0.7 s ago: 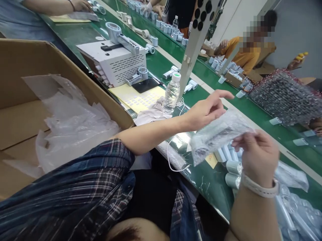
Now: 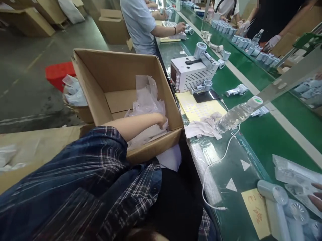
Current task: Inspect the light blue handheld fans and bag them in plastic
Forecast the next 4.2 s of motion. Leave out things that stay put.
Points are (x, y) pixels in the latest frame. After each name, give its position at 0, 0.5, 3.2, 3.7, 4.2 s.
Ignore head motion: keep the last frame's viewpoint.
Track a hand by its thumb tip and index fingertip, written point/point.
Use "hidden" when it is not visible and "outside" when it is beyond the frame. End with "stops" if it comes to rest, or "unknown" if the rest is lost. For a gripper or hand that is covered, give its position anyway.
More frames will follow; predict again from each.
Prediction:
clear bubble wrap bag: (318, 214) outside hidden hidden hidden
light blue handheld fan: (321, 218) outside hidden hidden hidden
clear bubble wrap bag: (153, 131) (195, 123) hidden hidden outside
clear bubble wrap bag: hidden hidden hidden (152, 130) (189, 121)
left hand: (173, 126)/(172, 123) (207, 118)/(196, 122) (157, 131)/(156, 129) (164, 132)/(163, 128) (191, 124)/(190, 122)

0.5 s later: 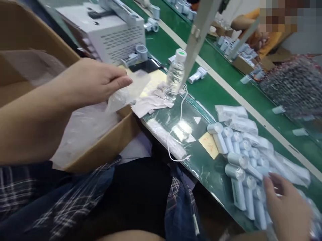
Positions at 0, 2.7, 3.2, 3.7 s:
clear bubble wrap bag: (128, 92) hidden hidden (234, 108)
light blue handheld fan: (248, 165) hidden hidden (234, 108)
clear bubble wrap bag: hidden hidden (96, 124) (127, 94)
left hand: (137, 80)/(131, 91) (105, 124)/(102, 122) (115, 121)/(112, 117) (130, 96)/(129, 95)

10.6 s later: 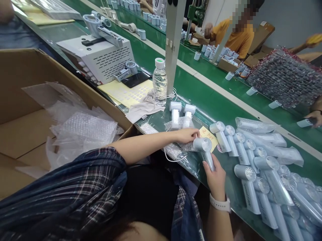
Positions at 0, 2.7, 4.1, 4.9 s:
clear bubble wrap bag: (180, 134) (214, 105) stops
light blue handheld fan: (205, 151) (214, 105) stops
light blue handheld fan: (220, 135) (216, 136) (181, 144) (180, 125)
clear bubble wrap bag: hidden hidden (162, 141) (185, 124)
left hand: (195, 139)/(198, 139) (130, 129)/(118, 138) (174, 126)/(181, 121) (185, 162)/(192, 172)
right hand: (206, 161)/(208, 155) (213, 146)/(215, 147) (186, 156)/(187, 148) unknown

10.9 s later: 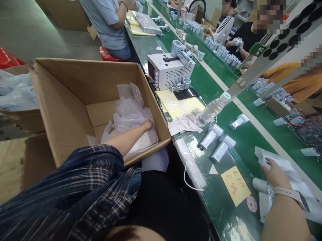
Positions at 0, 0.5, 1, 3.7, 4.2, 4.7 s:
clear bubble wrap bag: (274, 164) (301, 193) (301, 193) hidden hidden hidden
light blue handheld fan: (274, 164) (301, 193) (301, 193) hidden hidden hidden
clear bubble wrap bag: (141, 134) (176, 110) (199, 142) hidden hidden hidden
light blue handheld fan: hidden (299, 233) (217, 175) hidden hidden hidden
light blue handheld fan: (239, 121) (239, 121) (239, 121) (258, 141) (228, 172) (228, 172)
left hand: (162, 123)/(160, 121) (181, 119)/(183, 114) (205, 167)/(207, 169) unknown
right hand: (267, 159)/(267, 158) (293, 229)/(293, 232) (216, 194)/(218, 186) (237, 142)/(242, 142) unknown

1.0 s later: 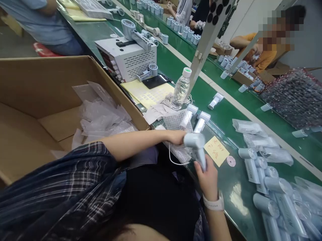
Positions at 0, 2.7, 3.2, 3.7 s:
light blue handheld fan: (250, 163) (250, 163) (242, 158) (236, 155)
light blue handheld fan: (216, 101) (226, 110) (207, 142) (207, 142)
right hand: (197, 162)/(200, 156) (212, 116)/(216, 115) unknown

